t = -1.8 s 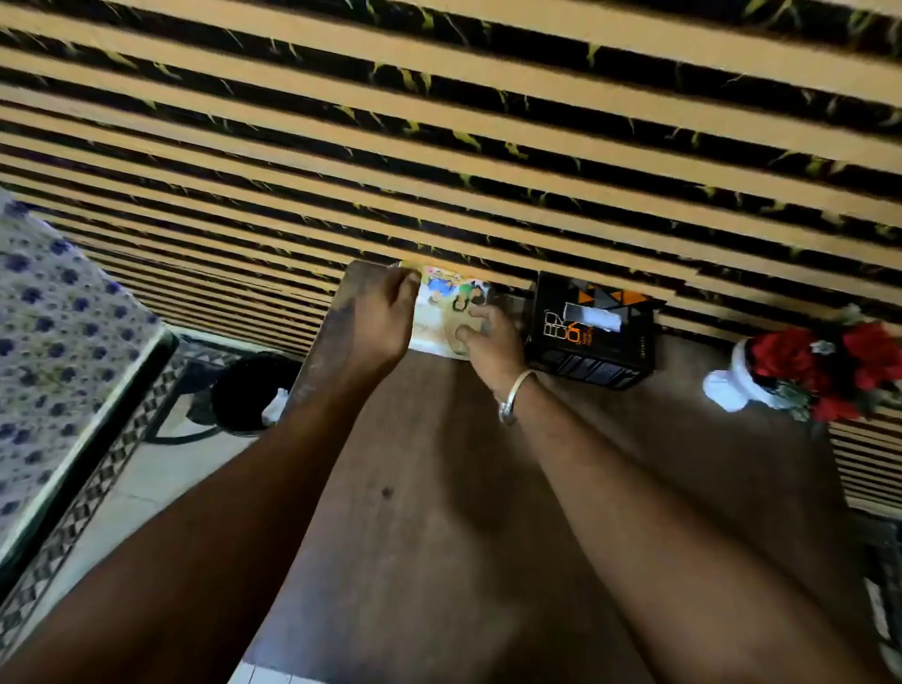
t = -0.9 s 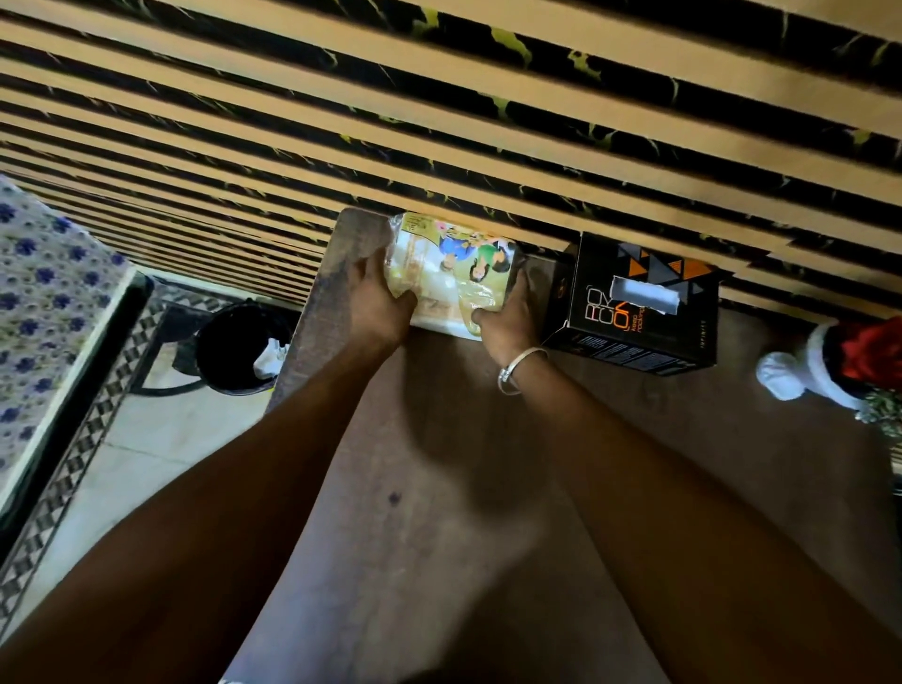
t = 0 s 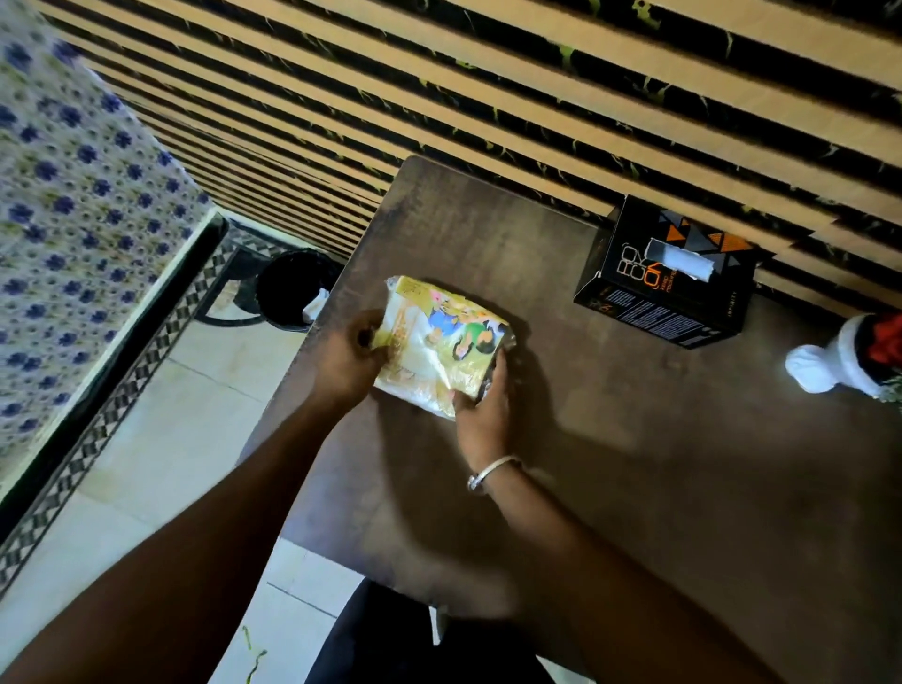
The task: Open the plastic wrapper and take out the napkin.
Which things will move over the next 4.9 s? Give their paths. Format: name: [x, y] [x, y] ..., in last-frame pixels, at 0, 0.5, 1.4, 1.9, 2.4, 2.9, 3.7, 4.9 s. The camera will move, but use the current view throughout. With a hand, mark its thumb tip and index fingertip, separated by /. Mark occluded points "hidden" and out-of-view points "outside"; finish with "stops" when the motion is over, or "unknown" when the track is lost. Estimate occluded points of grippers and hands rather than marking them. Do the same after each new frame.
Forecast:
clear and yellow plastic wrapper: [438, 346] [445, 331] [440, 336] [426, 357] [413, 362] [419, 368] [419, 379] [450, 370]
white napkins with orange border: [430, 354] [437, 361] [431, 370] [411, 365] [411, 365] [413, 373] [402, 383] [420, 386]
left hand: [389, 354]/[387, 318] [428, 376]/[426, 332] [418, 372]/[426, 364] [371, 437]/[374, 429] [377, 454]/[382, 422] [388, 442]/[406, 434] [410, 406]/[405, 398] [416, 394]/[414, 381]
right hand: [453, 400]/[502, 354] [442, 394]/[455, 354] [439, 399]/[448, 351] [431, 452]/[429, 446] [419, 402]/[430, 416] [433, 423]/[433, 422] [418, 355]/[446, 323] [475, 334]/[485, 331]

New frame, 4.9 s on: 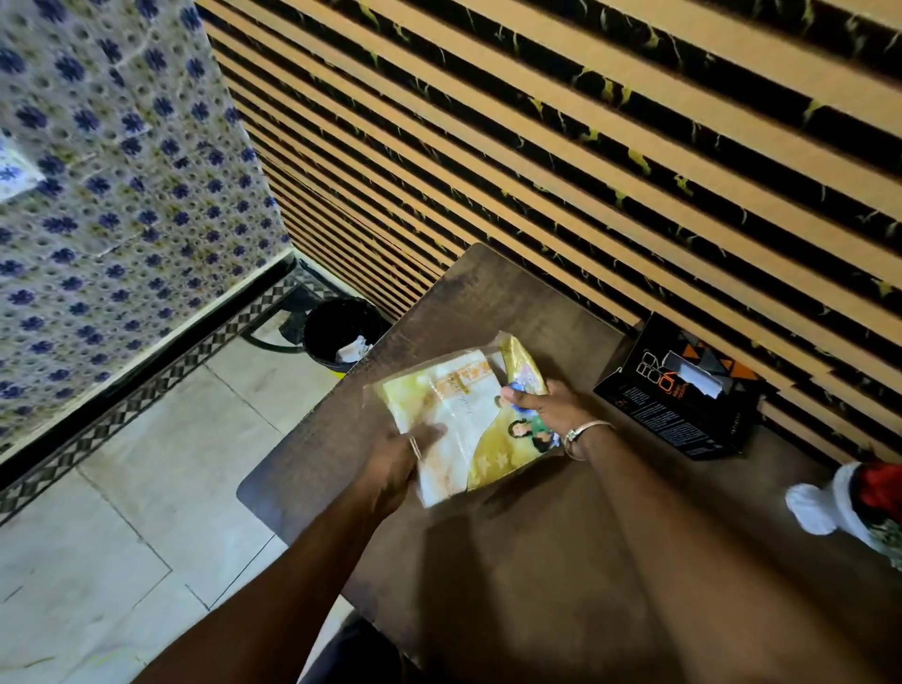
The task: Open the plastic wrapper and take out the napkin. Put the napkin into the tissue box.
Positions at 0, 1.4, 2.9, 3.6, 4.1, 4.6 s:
clear and yellow plastic wrapper: [476, 419] [493, 335] stops
white napkins with orange border: [448, 426] [425, 447] stops
black and orange tissue box: [684, 386] [684, 386] [684, 386] [686, 398] [655, 531] [654, 539]
left hand: [444, 431]/[442, 421] [426, 423]/[415, 402] [515, 395]/[485, 346] [662, 435]/[641, 375] [582, 587]/[578, 519] [554, 551]/[565, 500]
right hand: [505, 392]/[513, 393] [540, 387]/[589, 396] [596, 438]/[644, 446] [699, 446]/[729, 439] [668, 606]/[706, 585] [572, 564]/[651, 447]

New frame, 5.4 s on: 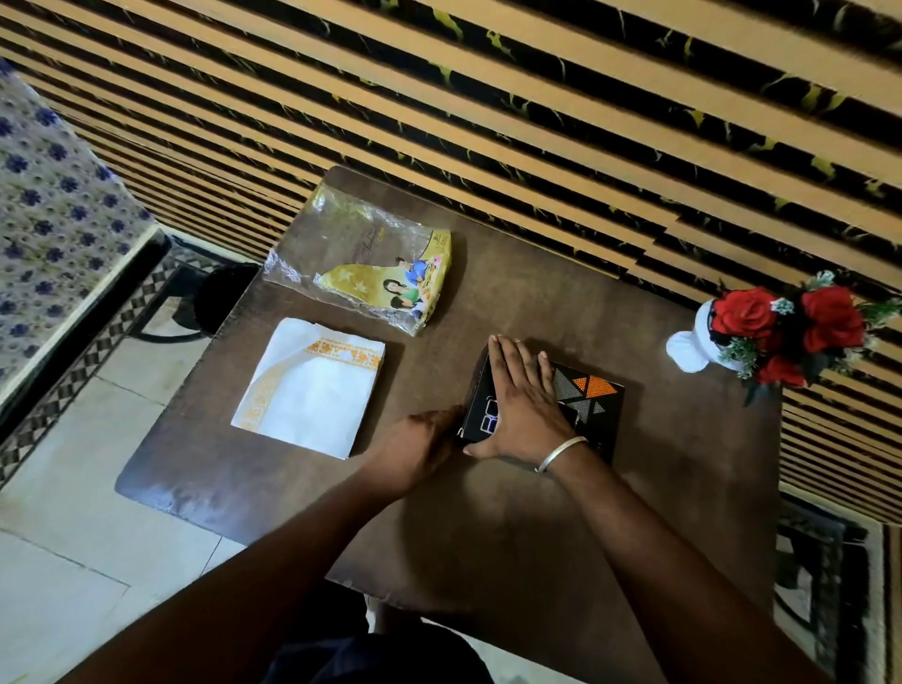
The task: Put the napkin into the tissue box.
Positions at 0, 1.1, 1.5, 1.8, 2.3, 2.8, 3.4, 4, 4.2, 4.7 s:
white napkins with orange border: [310, 386] [310, 386] [310, 386] [310, 386] [310, 386] [325, 385] [323, 384] [328, 391] [321, 387] [399, 376]
black and orange tissue box: [544, 412] [538, 409] [537, 411] [541, 422] [540, 432] [540, 431] [538, 431] [537, 429] [538, 431] [533, 437]
left hand: [454, 443]/[473, 407] [431, 440]/[459, 398] [436, 436]/[436, 438] [464, 460]/[435, 404] [468, 456]/[413, 378] [295, 377]/[231, 347] [295, 394]/[277, 373] [293, 395]/[305, 383] [274, 396]/[295, 376] [339, 407]/[368, 392]
right hand: [464, 454]/[494, 338] [466, 393]/[487, 332] [460, 388]/[490, 323] [457, 395]/[494, 337] [460, 467]/[480, 339] [463, 460]/[474, 347] [460, 459]/[467, 354] [460, 460]/[468, 351] [461, 465]/[467, 353] [459, 481]/[465, 365]

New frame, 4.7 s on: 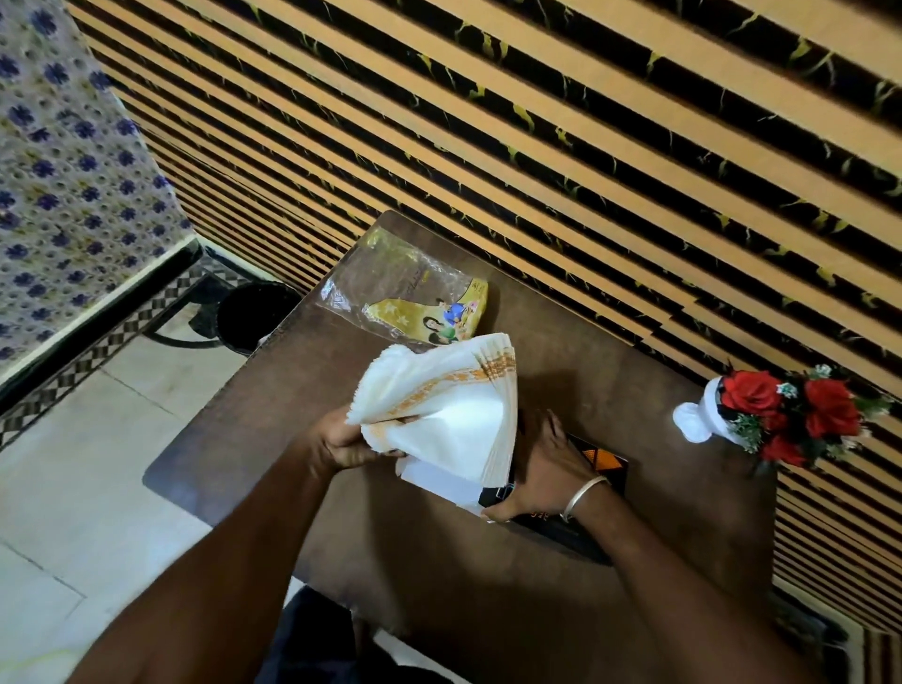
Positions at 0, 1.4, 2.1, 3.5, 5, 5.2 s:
white napkins with orange border: [443, 406] [469, 458] [474, 472] hidden hidden hidden
left hand: [400, 426]/[419, 416] [456, 465]/[471, 453] [465, 472]/[488, 469] [488, 465]/[483, 461] unknown
right hand: [485, 515]/[498, 405] [487, 521]/[499, 394] [486, 525]/[501, 396] [477, 530]/[489, 402] [469, 541]/[483, 412] [469, 543]/[494, 412]

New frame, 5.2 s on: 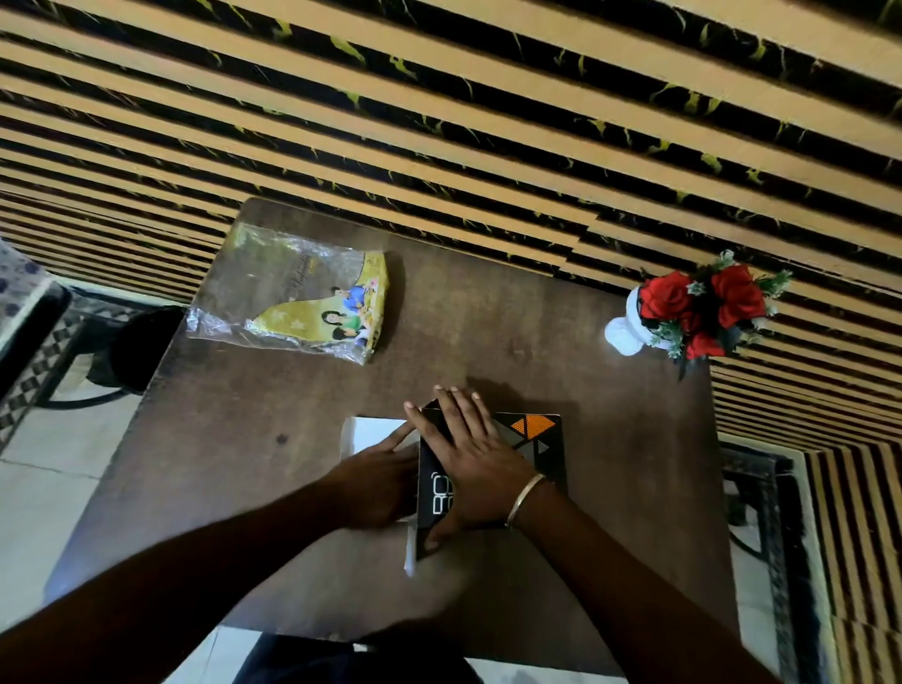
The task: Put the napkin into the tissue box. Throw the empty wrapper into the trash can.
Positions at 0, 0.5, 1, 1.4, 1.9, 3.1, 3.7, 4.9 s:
black and orange tissue box: [489, 468] [487, 467] [486, 468] [482, 462] [481, 463] [489, 463] [486, 444] [503, 282]
right hand: [423, 543]/[416, 400] [414, 540]/[389, 416] [391, 536]/[395, 406] [391, 521]/[400, 433] [403, 529]/[430, 406] [430, 497]/[468, 396] [548, 439]/[568, 420] [552, 261]/[566, 256]

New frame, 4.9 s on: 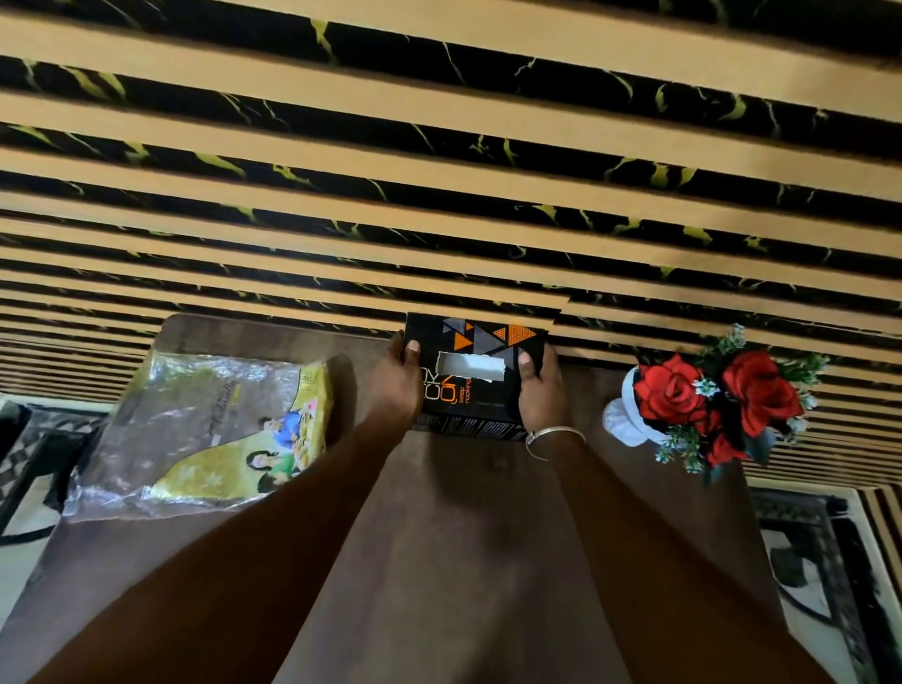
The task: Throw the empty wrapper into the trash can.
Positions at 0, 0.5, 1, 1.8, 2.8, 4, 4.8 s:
clear and yellow plastic wrapper: [209, 434] [209, 434] [233, 429] [240, 444] outside outside [88, 458]
black and orange tissue box: [474, 375] [477, 375] [493, 368] [493, 368] [493, 368] [493, 368] hidden
left hand: [417, 340]/[427, 342] [417, 338]/[380, 307] [199, 486]/[122, 398] [242, 482]/[253, 468] outside outside [55, 481]/[73, 474]
right hand: [524, 354]/[542, 342] [519, 353]/[565, 327] [288, 476]/[291, 362] [279, 493]/[250, 434] outside outside [78, 483]/[96, 471]

